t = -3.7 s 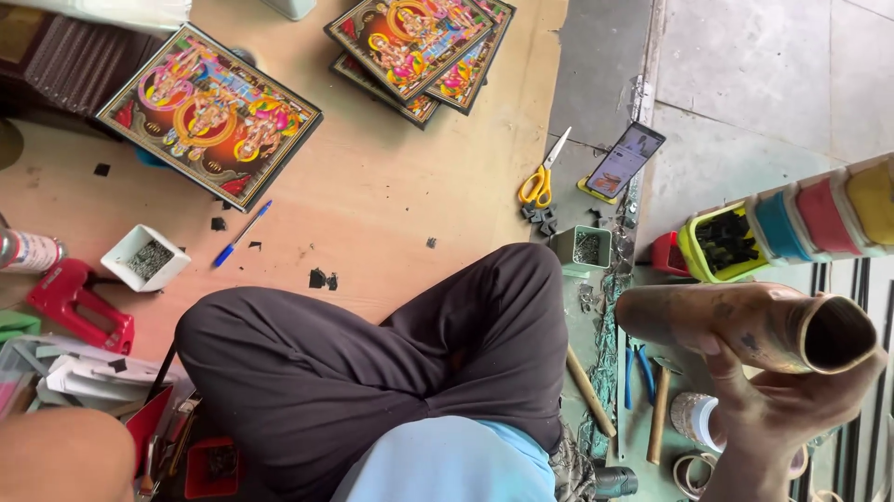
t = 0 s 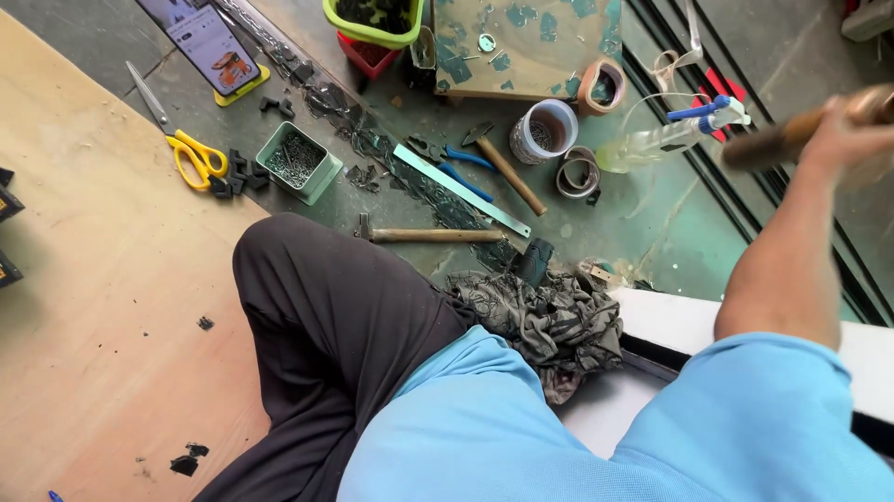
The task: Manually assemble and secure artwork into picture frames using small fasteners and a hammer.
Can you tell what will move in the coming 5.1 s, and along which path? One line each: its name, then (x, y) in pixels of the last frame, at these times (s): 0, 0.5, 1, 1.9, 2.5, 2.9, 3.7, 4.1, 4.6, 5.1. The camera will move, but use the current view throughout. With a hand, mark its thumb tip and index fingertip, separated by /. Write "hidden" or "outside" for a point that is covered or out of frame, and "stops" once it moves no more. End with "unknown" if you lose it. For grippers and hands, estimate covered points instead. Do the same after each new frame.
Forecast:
copper water bottle: (810, 132) hidden hidden hidden hidden hidden hidden hidden hidden (536, 337)
black-framed deity picture: outside outside outside outside outside outside outside outside outside (103, 415)

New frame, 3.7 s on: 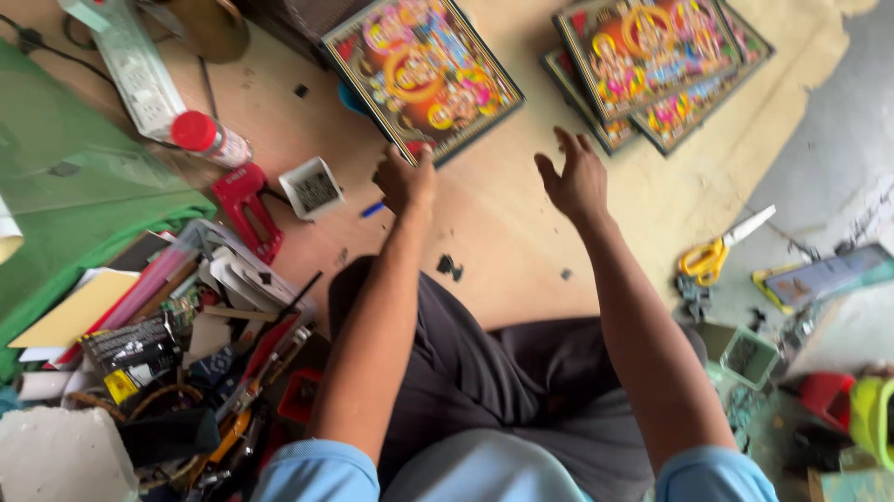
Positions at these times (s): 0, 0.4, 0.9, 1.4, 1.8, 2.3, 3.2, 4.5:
black-framed deity picture: (422, 77) (395, 65) (426, 79) (598, 225) (563, 251) (521, 266) (512, 254) (505, 254)
left hand: (426, 146)/(394, 146) (417, 143)/(373, 149) (398, 158)/(391, 151) (549, 228)/(541, 200) (564, 253)/(566, 239) (553, 279)/(572, 268) (612, 317)/(591, 284) (611, 311)/(581, 281)
right hand: (539, 159)/(557, 129) (487, 91)/(497, 86) (529, 103)/(535, 107) (591, 265)/(599, 251) (681, 330)/(675, 310) outside (865, 364)/(865, 361) (755, 314)/(740, 316)

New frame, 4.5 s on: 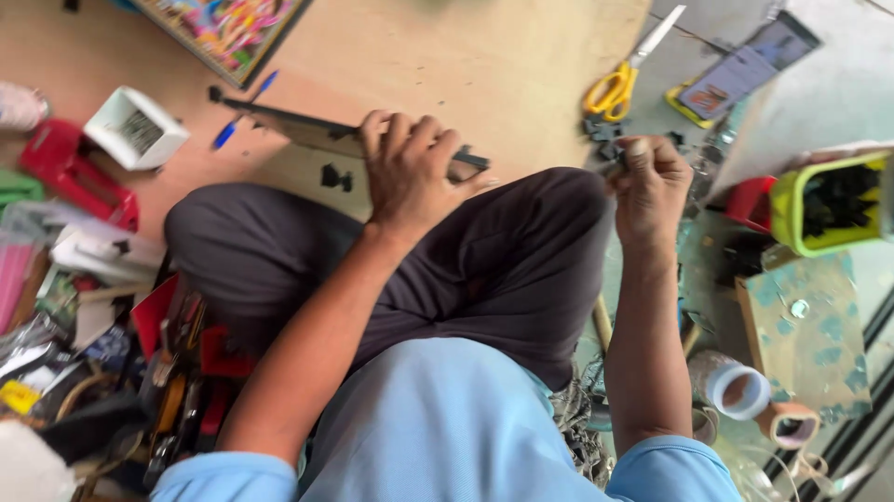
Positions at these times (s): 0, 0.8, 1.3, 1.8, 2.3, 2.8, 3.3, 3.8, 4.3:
black plastic corner clip: (620, 151) (492, 159) (486, 164) stops
left hand: (490, 176)/(449, 149) (498, 174)/(450, 149) (495, 177)/(451, 150) (511, 186)/(462, 151) (498, 173)/(484, 142) (497, 177)/(485, 160) stops
right hand: (644, 140)/(631, 145) (502, 166)/(504, 142) (504, 173)/(490, 151) (623, 153)/(624, 127) (651, 187)/(653, 179) (651, 185)/(650, 180) (673, 179)/(678, 178) (677, 185)/(677, 172) (681, 180)/(684, 180)

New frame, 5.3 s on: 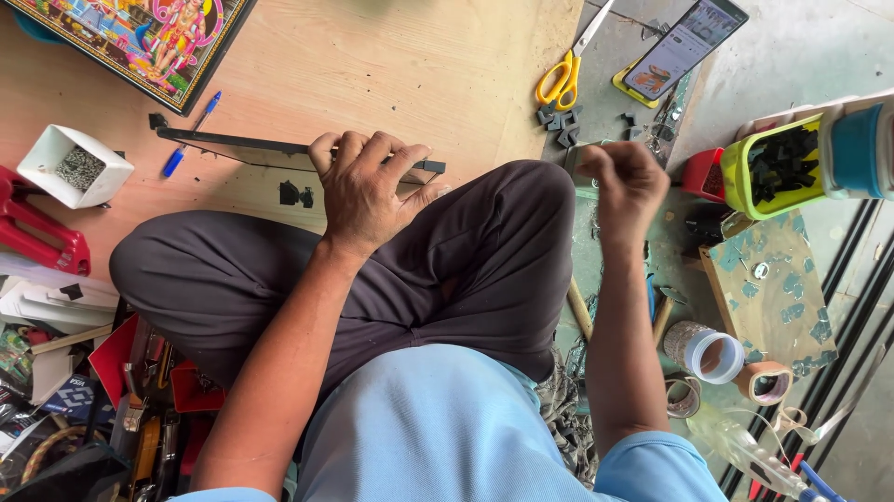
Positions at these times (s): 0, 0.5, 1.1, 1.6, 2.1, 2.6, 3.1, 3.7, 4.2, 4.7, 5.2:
wooden-handled hammer: (578, 307) (578, 307) (578, 307) (578, 307) (578, 307) (578, 307) (592, 262) (369, 217) (455, 200) (472, 196) (588, 192)
left hand: (447, 187)/(426, 155) (450, 176)/(418, 160) (447, 176)/(424, 160) (440, 170)/(429, 164) (445, 172)/(431, 165) (444, 167)/(434, 161) (448, 166)/(439, 160) (444, 166)/(435, 160) (447, 161)/(438, 159) (432, 162)/(434, 145) (429, 163)/(425, 148)
right hand: (593, 148)/(595, 152) (468, 161)/(472, 159) (441, 168)/(441, 160) (441, 177)/(439, 157) (458, 195)/(447, 160) (591, 283)/(603, 265) (593, 295)/(604, 280) (534, 237)/(541, 201) (549, 232)/(556, 195) (550, 224)/(550, 183) (590, 236)/(594, 208)

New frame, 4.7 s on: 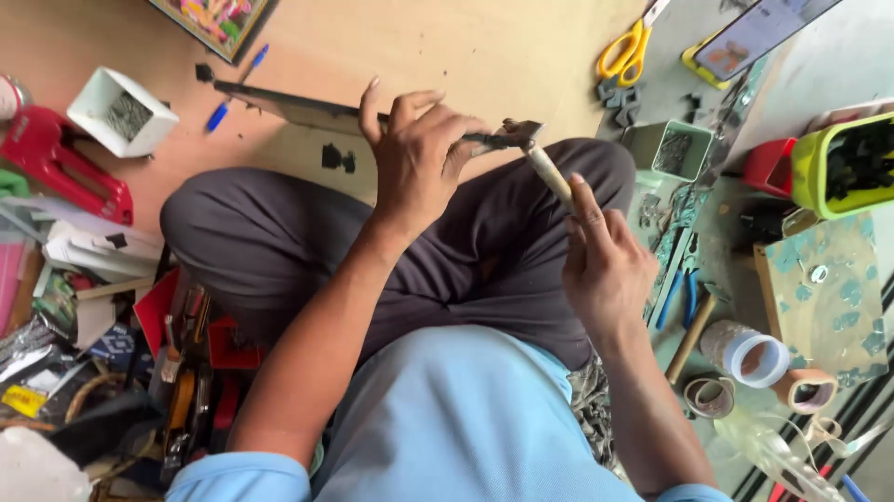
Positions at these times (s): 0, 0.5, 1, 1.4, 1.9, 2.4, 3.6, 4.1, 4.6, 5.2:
black-framed deity picture: (360, 117) (347, 117) (354, 120) (357, 122) (355, 120) (355, 117) (488, 124) (500, 130) stops
wooden-handled hammer: (556, 181) (665, 184) (623, 268) (622, 295) (622, 295) (622, 295) (622, 295) (622, 295) hidden hidden
pale green nail container: (672, 149) (672, 149) (672, 149) (672, 149) (690, 177) (686, 194) stops
black plastic corner clip: (500, 141) (489, 141) (489, 143) (488, 148) (485, 145) (482, 134) hidden (400, 137) stops
left hand: (480, 143)/(483, 126) (476, 144)/(474, 129) (481, 144)/(475, 133) (472, 152)/(466, 139) (463, 151)/(460, 135) (472, 143)/(469, 132) (396, 135)/(401, 121) (406, 141)/(395, 120) (408, 155)/(402, 134) (395, 149)/(397, 129)
right hand: (602, 216)/(607, 173) (641, 232)/(651, 203) (618, 277)/(635, 268) (679, 154)/(743, 130) (664, 196)/(752, 155) (692, 194)/(706, 192) (724, 196)/(728, 193) (727, 164)/(723, 161) (382, 80)/(381, 67) (417, 140)/(420, 130)

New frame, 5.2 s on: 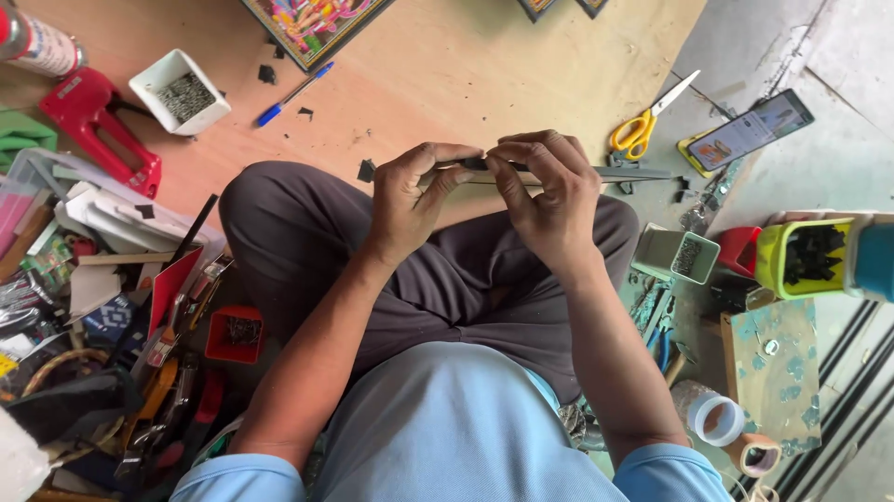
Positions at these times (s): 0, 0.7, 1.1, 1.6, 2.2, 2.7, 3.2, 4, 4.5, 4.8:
black-framed deity picture: (566, 173) (580, 169) (564, 165) (568, 162) (564, 169) (565, 177) (562, 177) (481, 152) (462, 128) (459, 134)
wooden-handled hammer: hidden hidden hidden (628, 322) (615, 218) (564, 217) (526, 202) (652, 317) stops
black plastic corner clip: (474, 163) hidden hidden hidden hidden hidden (472, 168) (417, 119) (376, 83) (375, 93)
left hand: (467, 167)/(472, 150) (483, 164)/(482, 155) (473, 154)/(470, 153) (472, 146)/(468, 145) (477, 158)/(476, 159) (480, 163)/(478, 162) (477, 169)/(474, 155) (400, 91)/(404, 89) (570, 182)/(533, 147) (574, 193)/(526, 157)
right hand: (493, 163)/(499, 155) (492, 172)/(495, 155) (556, 208)/(572, 172) (607, 325)/(624, 315) (637, 259)/(657, 231) (615, 243)/(623, 209) (608, 251)/(611, 215) (626, 329)/(643, 323) (645, 198)/(656, 179) (635, 195)/(644, 181)

